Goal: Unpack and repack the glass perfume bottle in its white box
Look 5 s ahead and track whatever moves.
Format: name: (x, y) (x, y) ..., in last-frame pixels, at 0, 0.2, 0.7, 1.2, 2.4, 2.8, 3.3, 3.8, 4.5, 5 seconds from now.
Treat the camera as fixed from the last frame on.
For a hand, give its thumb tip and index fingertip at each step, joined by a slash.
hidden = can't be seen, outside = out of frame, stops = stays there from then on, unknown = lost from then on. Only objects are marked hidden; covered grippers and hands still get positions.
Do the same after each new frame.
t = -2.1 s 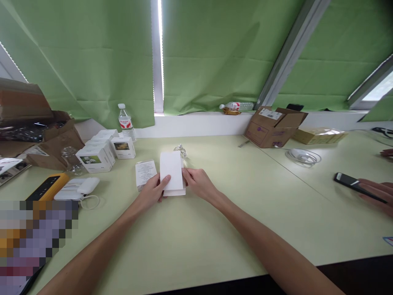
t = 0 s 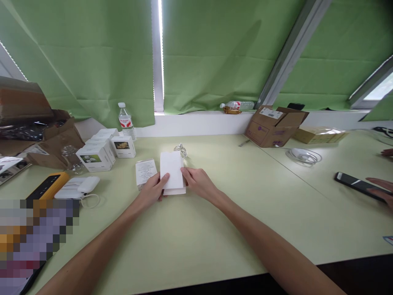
left hand: (169, 176)/(168, 185) (169, 176)/(168, 185) (170, 176)/(167, 186) (173, 179)/(168, 186) (164, 172)/(165, 185) stops

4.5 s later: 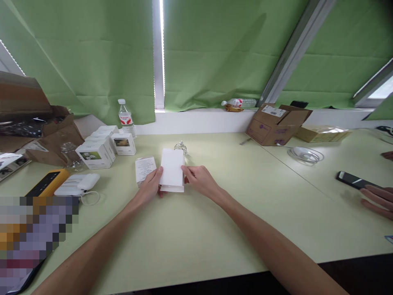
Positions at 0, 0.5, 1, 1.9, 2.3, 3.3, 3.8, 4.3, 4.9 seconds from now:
white cardboard inner insert: (172, 170) (172, 170) (171, 170) (168, 163) (170, 162) (173, 170) (175, 171) (174, 171) (177, 178)
white perfume box with printed text: (145, 170) (145, 170) (145, 170) (145, 170) (145, 170) (145, 170) (145, 170) (147, 170) (156, 172)
left hand: (163, 169)/(168, 180) (164, 169)/(168, 179) (163, 168)/(168, 180) (159, 165)/(166, 171) (164, 166)/(168, 174) (168, 172)/(168, 164) (166, 169)/(168, 164) (149, 164)/(136, 158) (162, 175)/(154, 165)
right hand: (184, 167)/(188, 183) (184, 168)/(188, 184) (183, 168)/(190, 186) (174, 188)/(177, 156) (176, 181)/(176, 159) (180, 176)/(181, 162) (180, 174)/(181, 173) (180, 175)/(183, 175) (180, 173)/(180, 177)

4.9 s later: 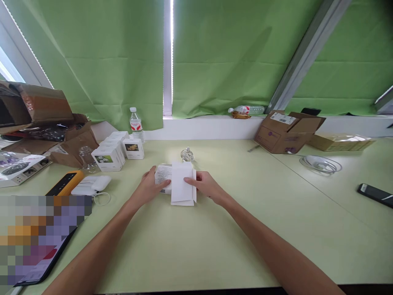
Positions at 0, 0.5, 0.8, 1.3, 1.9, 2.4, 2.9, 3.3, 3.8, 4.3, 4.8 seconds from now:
white cardboard inner insert: (183, 184) (185, 188) (186, 187) (189, 182) (198, 169) (197, 165) (194, 165) (191, 165) (192, 166) (193, 166) (195, 164)
white perfume box with printed text: (163, 177) (167, 186) (168, 191) (171, 192) (174, 194) (185, 205) (188, 210) (189, 212) (188, 211) (185, 208) (183, 206)
left hand: (169, 180)/(161, 170) (169, 178)/(166, 170) (170, 180)/(167, 168) (171, 178)/(169, 166) (174, 184)/(175, 177) (182, 190)/(179, 187) (186, 195)/(184, 190) (187, 199)/(188, 187) (187, 198)/(187, 185) (184, 193)/(179, 184) (182, 189)/(176, 183)
right hand: (187, 179)/(187, 183) (187, 178)/(188, 184) (187, 178)/(190, 185) (191, 172)/(191, 178) (199, 164)/(195, 168) (200, 162)/(195, 165) (200, 162)/(196, 164) (196, 166)/(193, 164) (196, 167)/(194, 165) (197, 167)/(196, 164) (199, 166)/(198, 163)

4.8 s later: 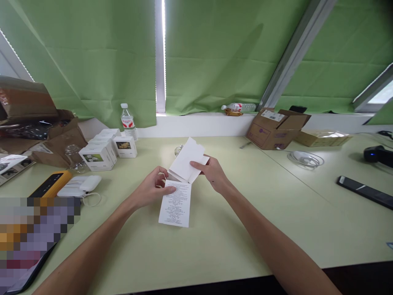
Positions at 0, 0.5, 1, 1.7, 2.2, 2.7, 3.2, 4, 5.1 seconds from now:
white perfume box with printed text: (176, 203) (174, 202) (172, 202) (173, 203) (171, 203) (171, 203) (170, 201) stops
left hand: (175, 187)/(169, 180) (174, 185)/(169, 176) (175, 185)/(169, 176) (176, 187)/(172, 171) (176, 186)/(172, 169) (175, 186)/(171, 173) (175, 185)/(172, 169) stops

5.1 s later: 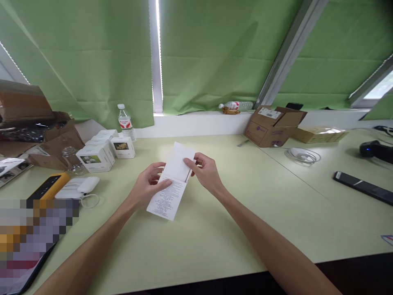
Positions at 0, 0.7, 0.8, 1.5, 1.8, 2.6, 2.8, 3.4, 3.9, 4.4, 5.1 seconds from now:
white cardboard inner insert: (179, 163) (176, 167) (176, 167) (176, 167) (176, 167) (173, 170) (172, 170) (172, 168) hidden hidden hidden
white perfume box with printed text: (166, 198) (166, 197) (166, 197) (166, 197) (166, 197) (166, 195) (166, 194) (166, 192) stops
right hand: (187, 160)/(186, 161) (189, 159)/(189, 157) (190, 160)/(189, 158) (191, 159)/(190, 159) (191, 160)/(191, 159) (186, 167)/(183, 165) (184, 168)/(180, 169) (183, 171)/(179, 168) (182, 172)/(174, 168) (181, 173)/(174, 169) (180, 176)/(172, 168)

